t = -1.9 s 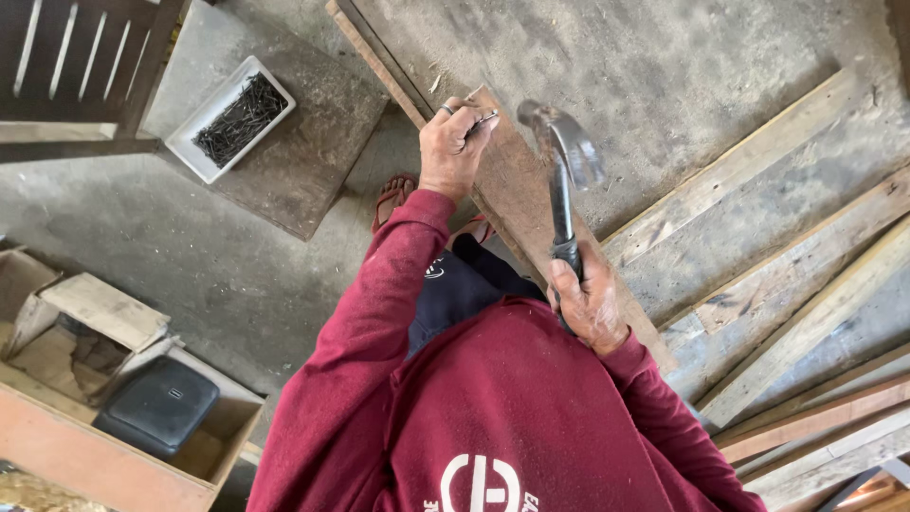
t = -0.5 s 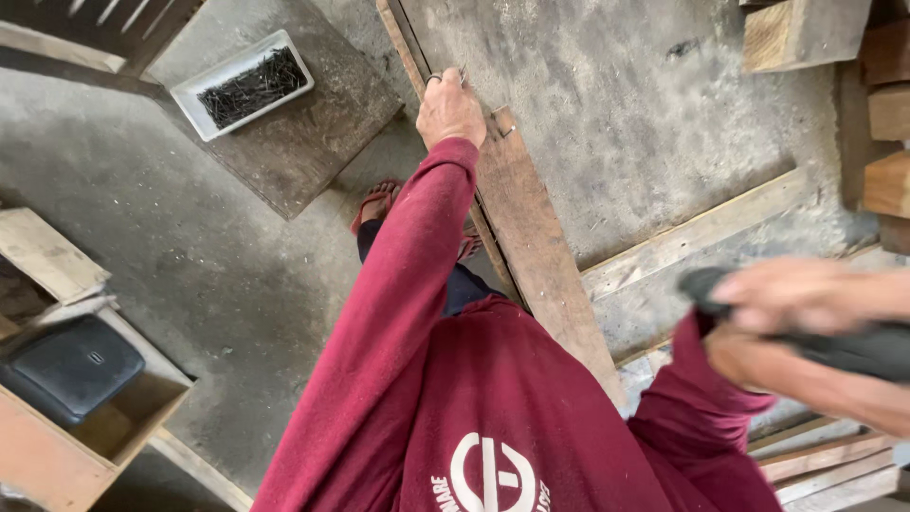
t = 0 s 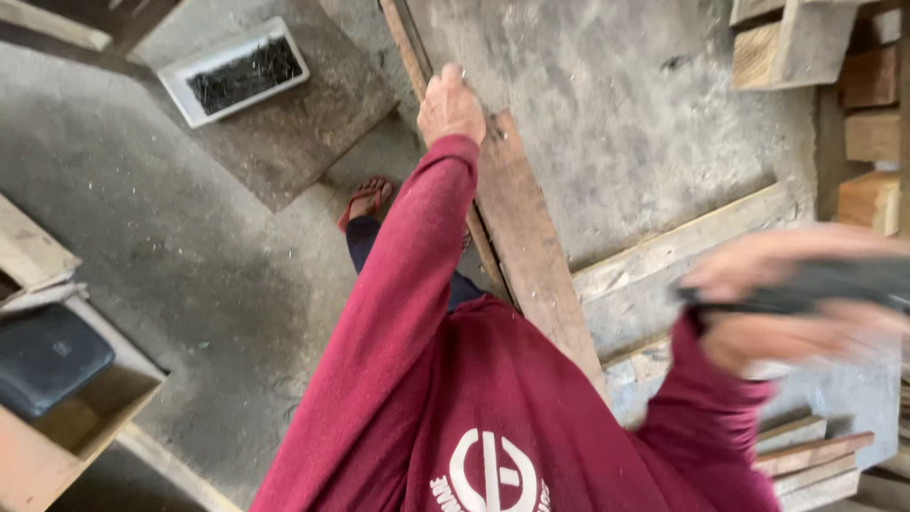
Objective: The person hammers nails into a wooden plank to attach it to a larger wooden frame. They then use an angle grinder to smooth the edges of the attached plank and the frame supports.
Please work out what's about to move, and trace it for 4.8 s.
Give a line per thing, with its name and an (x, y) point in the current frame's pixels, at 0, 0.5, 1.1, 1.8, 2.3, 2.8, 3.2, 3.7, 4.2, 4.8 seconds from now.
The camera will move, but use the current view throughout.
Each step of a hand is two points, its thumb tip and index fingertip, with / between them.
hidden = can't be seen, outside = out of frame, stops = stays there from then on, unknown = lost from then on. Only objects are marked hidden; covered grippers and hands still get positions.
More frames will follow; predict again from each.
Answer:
claw hammer with black grip: (832, 289) (691, 174) (564, 249) (521, 252) (515, 242) (518, 247) (542, 290) (619, 439) (606, 397) (597, 292)
single metal nail: hidden hidden hidden (504, 128) (525, 118) (519, 131) (518, 134) (518, 134) (518, 134) hidden
left hand: (463, 78)/(460, 73) (458, 71)/(447, 71) (460, 24)/(467, 19) (525, 134)/(518, 142) (544, 123)/(546, 107) (531, 145)/(537, 135) (548, 55)/(556, 50) (538, 14)/(529, 9) (537, 20)/(528, 8) (542, 8)/(532, 3)
right hand: (608, 223)/(603, 232) (626, 248)/(610, 239) (534, 287)/(523, 286) (488, 285)/(477, 287) (476, 275)/(466, 280) (479, 281)/(468, 284) (495, 308)/(487, 300) (596, 481)/(588, 395) (589, 385)/(574, 357) (518, 314)/(515, 291)

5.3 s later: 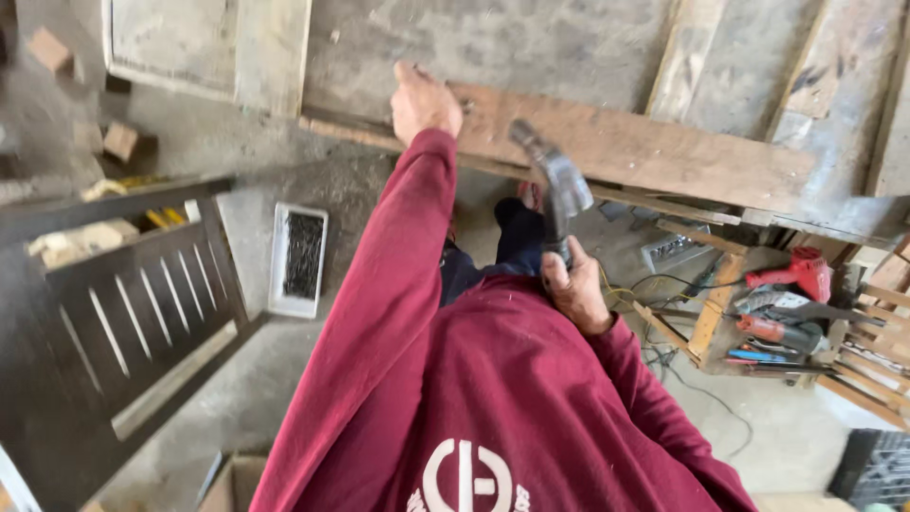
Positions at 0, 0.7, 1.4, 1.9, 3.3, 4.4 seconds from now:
claw hammer with black grip: (555, 210) (879, 189) outside outside hidden outside
reddish wooden plank with three blocks: (626, 148) (626, 148) (626, 148) (626, 148) (626, 148) (699, 125)
pale yellowish wooden plank: (894, 128) (894, 128) outside outside hidden outside
left hand: (423, 72)/(416, 77) (771, 177)/(752, 175) outside outside/(909, 125) (402, 237)/(407, 230) (739, 125)/(753, 52)
right hand: (547, 248)/(549, 253) (841, 246)/(839, 242) outside outside (484, 252)/(466, 231) (804, 105)/(826, 78)

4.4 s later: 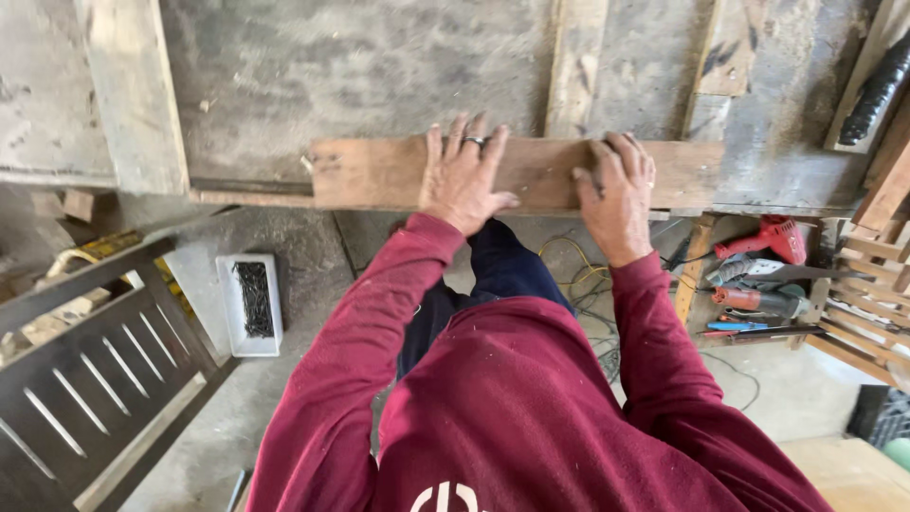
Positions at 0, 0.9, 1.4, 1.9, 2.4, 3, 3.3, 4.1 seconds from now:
reddish wooden plank with three blocks: (523, 174) (512, 83) (513, 67) (448, 123) (443, 121) (439, 77) outside (429, 102)
left hand: (512, 199)/(503, 126) (510, 65)/(493, 1) (501, 92)/(469, 62) (468, 63)/(396, 45) (452, 71)/(392, 44) (456, 41)/outside outside (333, 76)/(314, 11)
right hand: (577, 170)/(591, 139) (594, 106)/(612, 88) (569, 87)/(583, 66) (468, 176)/(488, 164) (459, 194)/(481, 187) (446, 177)/(470, 160) (426, 87)/(459, 84) (470, 68)/(464, 37)

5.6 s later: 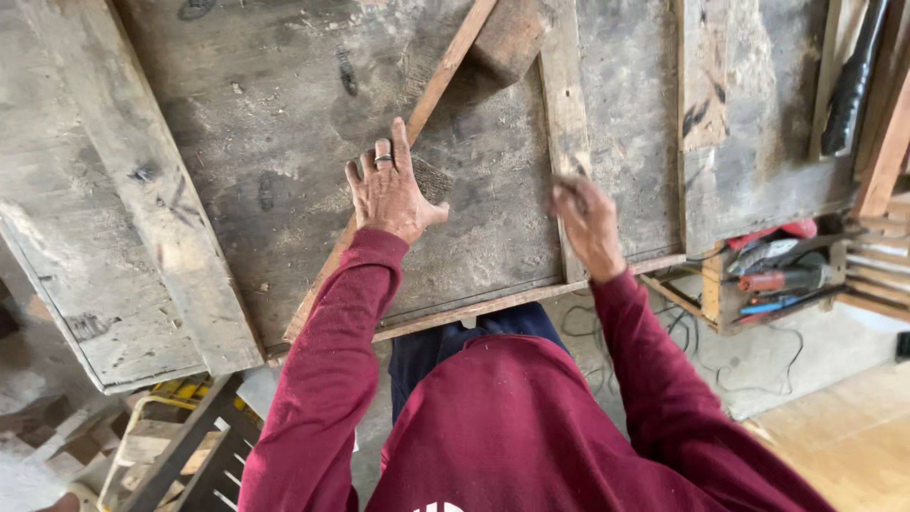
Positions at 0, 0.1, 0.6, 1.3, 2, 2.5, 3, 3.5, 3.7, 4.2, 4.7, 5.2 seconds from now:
reddish wooden plank with three blocks: (398, 156) (405, 161) (421, 165) (402, 204) (416, 181) (448, 178) (558, 123) stops
angle grinder with green disc: (785, 280) (785, 280) (785, 280) (785, 280) (785, 280) (785, 280) (785, 280) (785, 280) (785, 280) (761, 349) (770, 366) (748, 386)
left hand: (451, 215)/(398, 118) (457, 213)/(416, 125) (370, 243)/(345, 226) (357, 267)/(316, 240) (458, 159)/(433, 143) (450, 155)/(423, 130) (582, 201)/(577, 167) (688, 406)/(693, 394) (686, 395)/(687, 381) (680, 406)/(675, 389) (649, 382)/(643, 365) (678, 383)/(667, 360)
right hand: (551, 188)/(546, 171) (532, 161)/(530, 134) (516, 104)/(498, 94) (488, 171)/(470, 153) (507, 129)/(495, 112) (491, 178)/(492, 139) (650, 333)/(646, 320) (675, 397)/(671, 386) (706, 392)/(702, 382) (742, 333)/(734, 342) (756, 349)/(749, 349) (720, 380)/(714, 373)

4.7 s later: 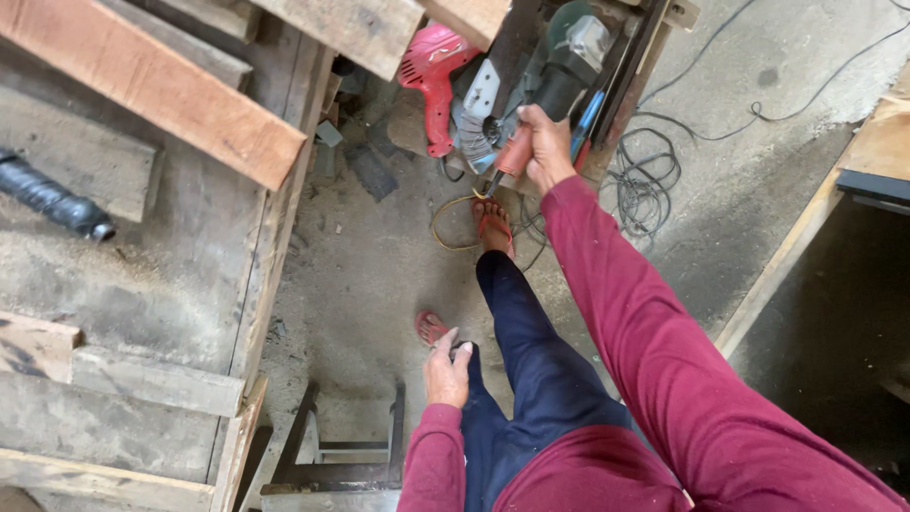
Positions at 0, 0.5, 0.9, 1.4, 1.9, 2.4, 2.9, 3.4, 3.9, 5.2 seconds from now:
angle grinder with green disc: (552, 97) (497, 246) (376, 423) outside outside outside outside outside outside outside
left hand: (465, 345)/(453, 328) (460, 335)/(447, 311) (404, 384)/(438, 339) outside outside outside outside outside outside outside
right hand: (520, 107)/(530, 102) (486, 268)/(491, 249) (427, 440)/(431, 363) outside outside/(331, 506) outside outside outside outside outside

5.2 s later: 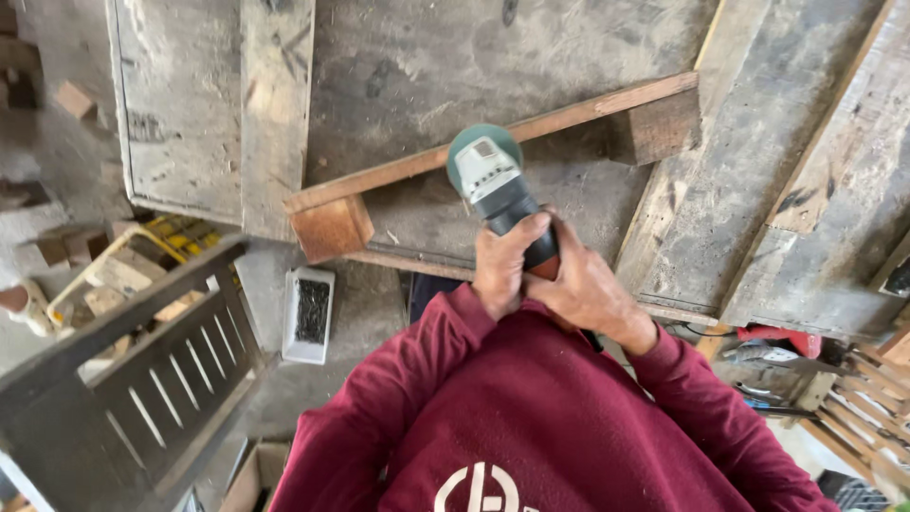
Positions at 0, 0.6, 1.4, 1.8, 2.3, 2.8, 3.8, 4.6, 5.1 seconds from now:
angle grinder with green disc: (508, 206) (573, 202) (631, 202) (692, 181) (644, 187) (734, 185) (683, 204) (721, 195) (710, 191)
left hand: (541, 220)/(543, 212) (607, 219)/(601, 212) (669, 215)/(658, 207) (733, 197)/(720, 189) (688, 196)/(675, 189) (771, 202)/(755, 192) (726, 221)/(708, 218) (762, 210)/(743, 210) (759, 207)/(740, 203)
right hand: (527, 283)/(551, 208) (577, 270)/(606, 204) (633, 262)/(668, 204) (684, 246)/(717, 206) (655, 249)/(681, 189) (707, 243)/(735, 223) (682, 271)/(700, 251) (716, 255)/(730, 234) (711, 253)/(724, 232)

